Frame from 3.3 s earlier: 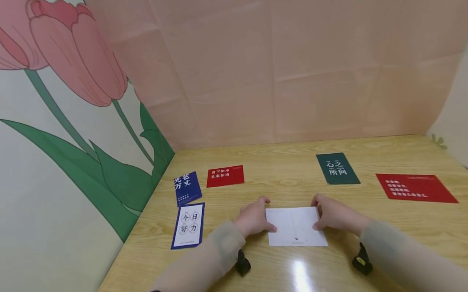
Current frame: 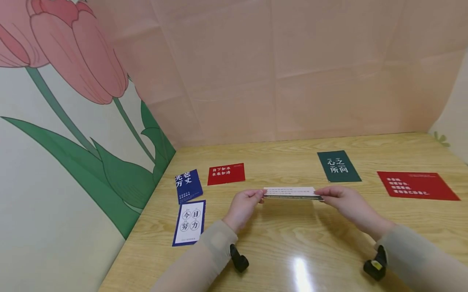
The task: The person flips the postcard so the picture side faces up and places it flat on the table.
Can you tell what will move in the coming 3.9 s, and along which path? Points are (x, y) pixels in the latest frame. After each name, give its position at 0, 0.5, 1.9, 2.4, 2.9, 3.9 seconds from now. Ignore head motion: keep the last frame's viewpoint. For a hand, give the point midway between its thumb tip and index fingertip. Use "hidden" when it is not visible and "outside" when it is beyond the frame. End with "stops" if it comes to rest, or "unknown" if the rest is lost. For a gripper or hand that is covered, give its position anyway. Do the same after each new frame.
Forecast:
white and green postcard: (291, 193) (292, 195) (291, 205) (290, 205) (291, 205) hidden
left hand: (274, 192) (278, 195) (283, 208) (286, 215) (291, 231) unknown
right hand: (326, 195) (324, 195) (317, 209) (318, 211) (313, 225) unknown

